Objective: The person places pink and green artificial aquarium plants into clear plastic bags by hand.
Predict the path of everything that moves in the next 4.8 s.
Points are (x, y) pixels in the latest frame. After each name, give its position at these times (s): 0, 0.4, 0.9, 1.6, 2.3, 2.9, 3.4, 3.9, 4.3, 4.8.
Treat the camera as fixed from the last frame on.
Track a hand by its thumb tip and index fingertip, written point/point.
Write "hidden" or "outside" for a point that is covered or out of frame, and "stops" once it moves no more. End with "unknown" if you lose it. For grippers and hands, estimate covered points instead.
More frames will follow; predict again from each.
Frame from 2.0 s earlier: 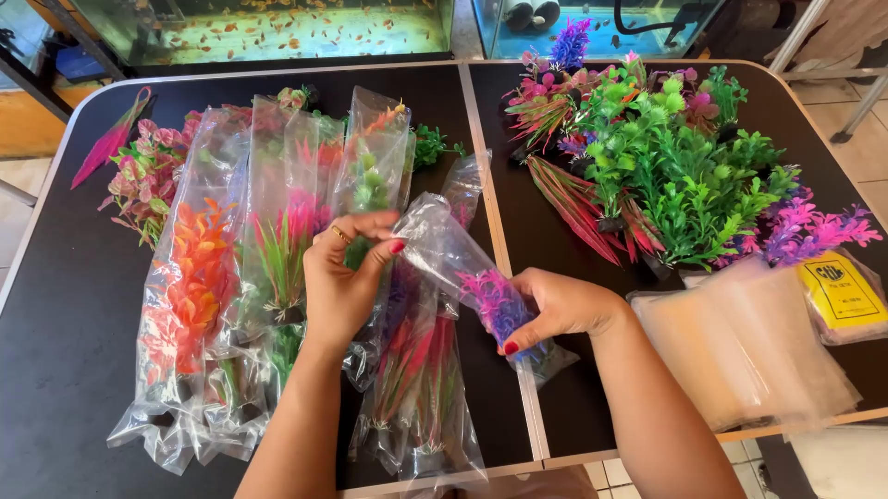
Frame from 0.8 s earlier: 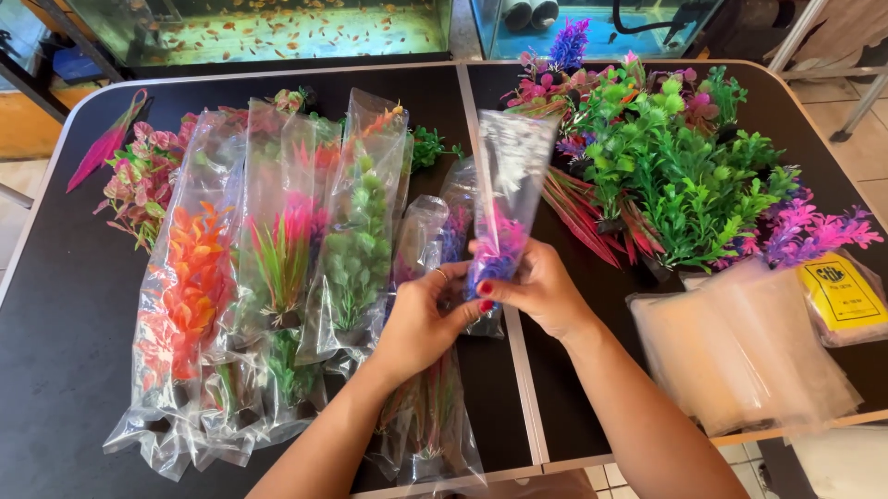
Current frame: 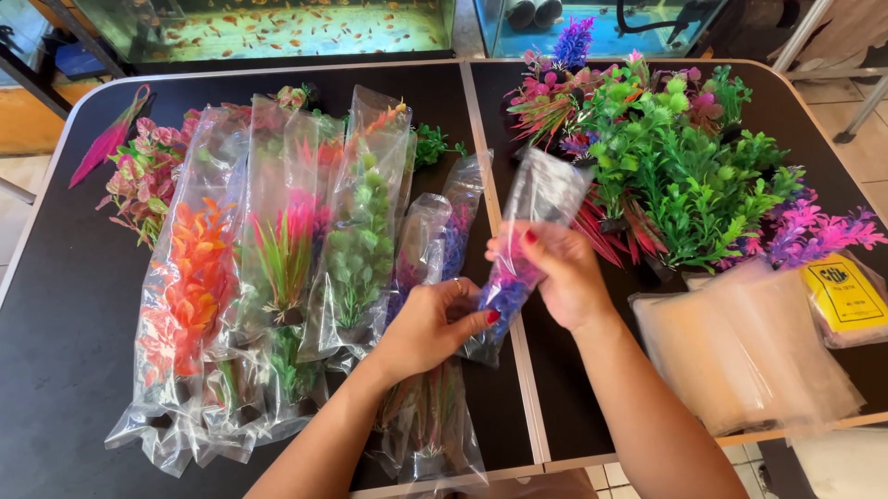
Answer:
bagged purple and pink plant: (519, 261) (527, 279) (513, 289) (330, 196) (326, 189) (335, 206) stops
left hand: (498, 318)/(486, 315) (491, 338)/(480, 332) (471, 344)/(464, 334) (327, 239)/(314, 225) (392, 240)/(365, 190) (390, 251)/(352, 216) (454, 281)/(458, 258) (464, 294)/(465, 272) (463, 293)/(468, 269) (466, 293)/(471, 269)
right hand: (521, 235)/(507, 226) (604, 197)/(565, 190) (589, 191)/(575, 198) (566, 200)/(555, 212) (508, 241)/(504, 245) (497, 260)/(488, 260) (501, 253)/(492, 251) (639, 251)/(629, 233) (768, 320)/(802, 309) (788, 335)/(774, 325)

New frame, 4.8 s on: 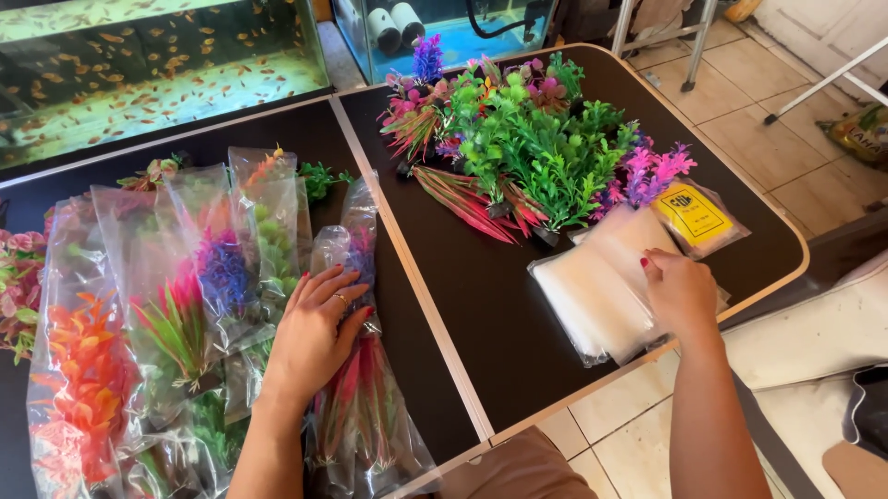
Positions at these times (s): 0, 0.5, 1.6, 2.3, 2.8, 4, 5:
long clear plastic bag: hidden (643, 251) (429, 208) (351, 290) (357, 290) (359, 321) (407, 346)
left hand: (365, 311)/(366, 287) (364, 310)/(365, 286) (354, 306)/(355, 282) (317, 284)/(357, 304) (357, 304)/(369, 297) (292, 282)/(285, 295) (359, 297)/(364, 289)
right hand: (652, 262)/(643, 257) (652, 209)/(650, 208) (452, 209)/(433, 223) (383, 279)/(381, 289) (381, 273)/(356, 265) (422, 387)/(427, 380) (378, 282)/(369, 292)

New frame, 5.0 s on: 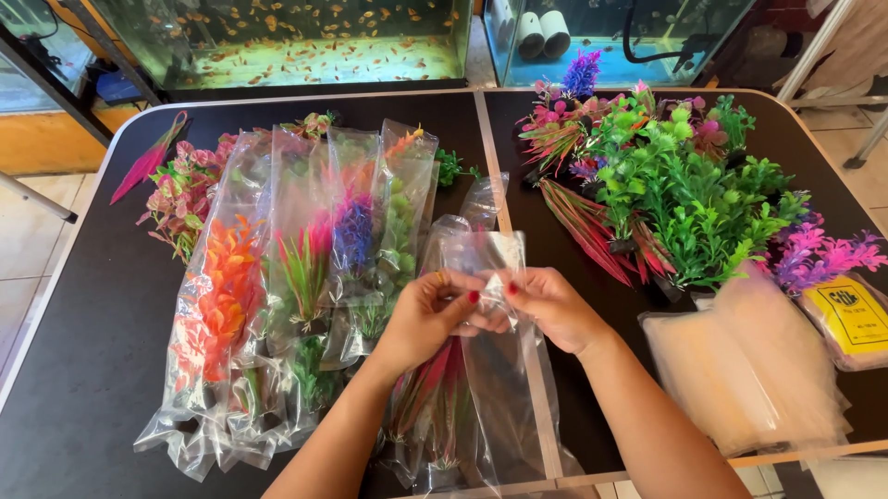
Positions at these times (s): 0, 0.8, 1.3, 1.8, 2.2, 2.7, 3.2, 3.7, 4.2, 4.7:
long clear plastic bag: (511, 358) (522, 363) (514, 364) (504, 357) (497, 356) (511, 349) (516, 334) (500, 308) (509, 294) (501, 281)
left hand: (480, 295)/(483, 288) (485, 281)/(485, 286) (478, 280)/(477, 284) (497, 312)/(482, 312) (490, 300)/(484, 305) (508, 333)/(500, 320) (510, 338)/(506, 326) (495, 314)/(486, 310) (509, 323)/(500, 306) (508, 330)/(494, 321)
right hand: (500, 286)/(485, 291) (499, 283)/(498, 288) (494, 290)/(499, 290) (509, 269)/(495, 264) (488, 296)/(492, 284) (495, 282)/(507, 286) (507, 267)/(515, 278) (511, 283)/(510, 236) (498, 274)/(499, 281) (499, 277)/(507, 281)

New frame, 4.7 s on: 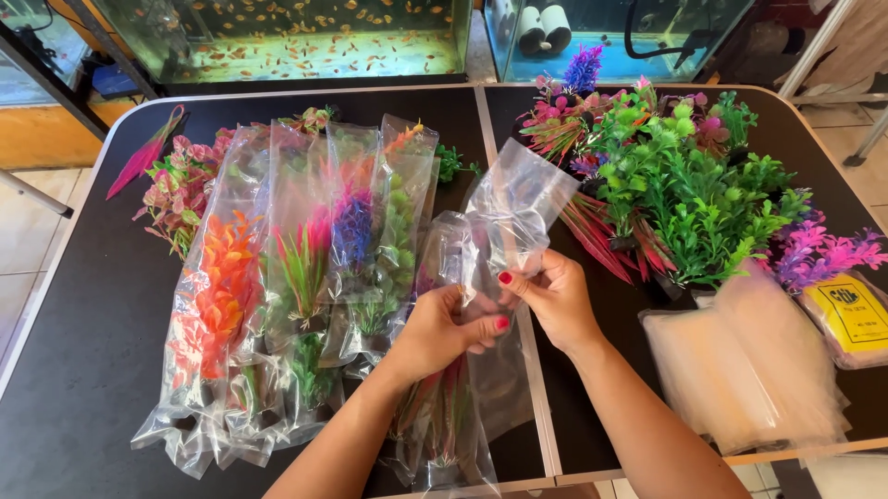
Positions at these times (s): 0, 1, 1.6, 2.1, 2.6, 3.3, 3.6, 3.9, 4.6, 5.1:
long clear plastic bag: (502, 277) (485, 288) (489, 294) (492, 277) (515, 278) (499, 354) (509, 363) (508, 368) (524, 374) (515, 363)
left hand: (509, 327)/(495, 317) (484, 292)/(477, 292) (499, 304)/(491, 294) (501, 346)/(486, 334) (517, 350)/(503, 348) (480, 274)/(478, 295) (481, 282)/(471, 291) (474, 272)/(475, 268) (477, 272)/(472, 282) (501, 298)/(498, 289)
right hand: (500, 273)/(508, 277) (485, 349)/(479, 327) (487, 347)/(496, 340) (480, 329)/(495, 323) (517, 276)/(501, 254) (495, 292)/(499, 299) (501, 285)/(491, 285) (502, 282)/(506, 284) (505, 273)/(509, 289) (513, 256)/(509, 269)

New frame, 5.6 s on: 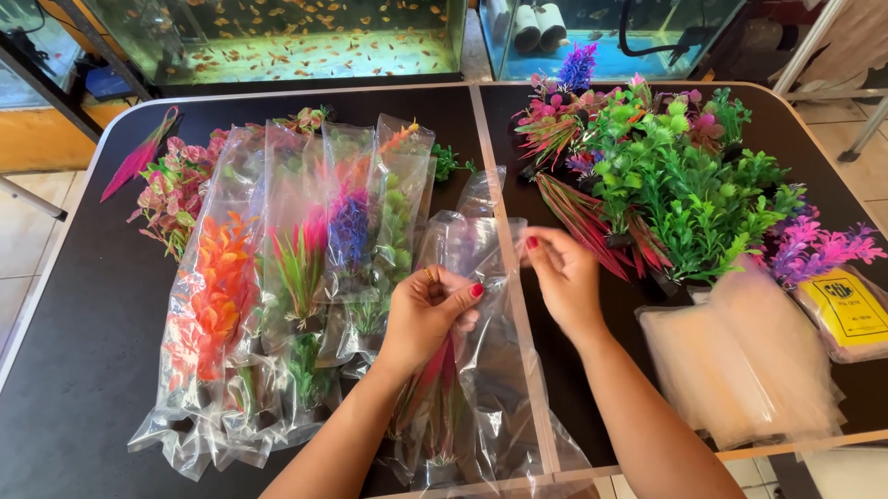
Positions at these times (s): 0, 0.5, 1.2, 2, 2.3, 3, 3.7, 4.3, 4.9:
long clear plastic bag: (499, 358) (507, 350) (508, 350) (514, 355) (511, 383) (519, 382) (511, 388) (498, 363) (507, 373)
pink and green long-leaf plant: (579, 219) (578, 214) (583, 219) (569, 230) (535, 239) (510, 221) (545, 235) (579, 195) (565, 203)
left hand: (483, 288)/(472, 294) (481, 283)/(469, 292) (481, 285)/(470, 288) (436, 259)/(469, 265) (471, 273)/(488, 295) (485, 286)/(480, 286) (491, 294)/(491, 285) (473, 293)/(423, 224) (480, 287)/(474, 279)
right hand: (529, 242)/(520, 231) (572, 242)/(580, 207) (572, 238)/(571, 217) (584, 226)/(565, 222) (542, 251)/(524, 252) (553, 241)/(539, 262) (487, 290)/(482, 270) (543, 234)/(535, 246) (497, 286)/(524, 274)

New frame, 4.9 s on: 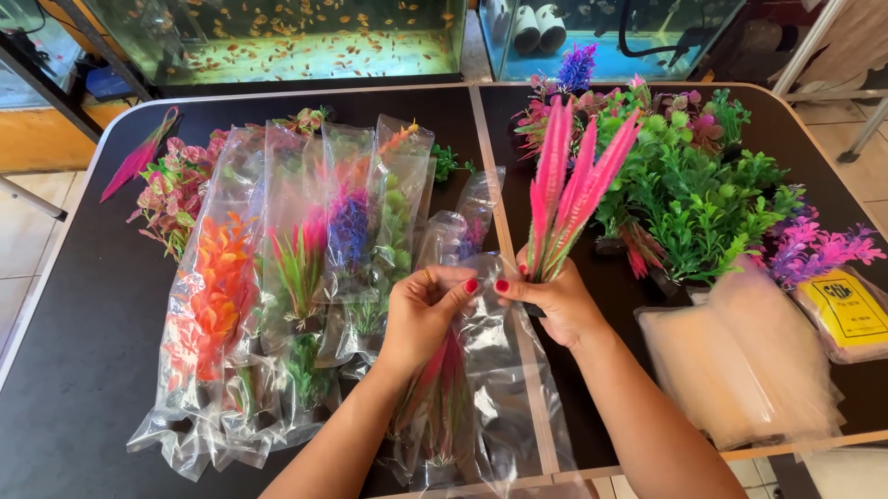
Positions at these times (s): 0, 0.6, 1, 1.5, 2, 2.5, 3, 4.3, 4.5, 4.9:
long clear plastic bag: (508, 371) (506, 375) (499, 361) (481, 369) (477, 376) (482, 378) stops
pink and green long-leaf plant: (566, 201) (579, 197) (623, 197) (565, 203) (644, 202) (641, 235) (624, 228) (603, 221) (596, 217) (597, 213)
left hand: (481, 285)/(475, 277) (483, 284)/(465, 286) (504, 313)/(494, 291) (483, 277)/(477, 261) (493, 297)/(475, 295) (498, 303)/(479, 299) (499, 309)/(482, 302) (502, 305)/(491, 290) (499, 308)/(488, 290) (495, 293)/(496, 280)
right hand: (498, 284)/(525, 273) (500, 285)/(529, 272) (510, 263)/(540, 260) (497, 278)/(522, 270) (579, 221)/(564, 219) (550, 248)/(556, 225) (527, 261)/(533, 241) (520, 265)/(524, 247) (510, 263)/(515, 245) (518, 252)/(525, 235)

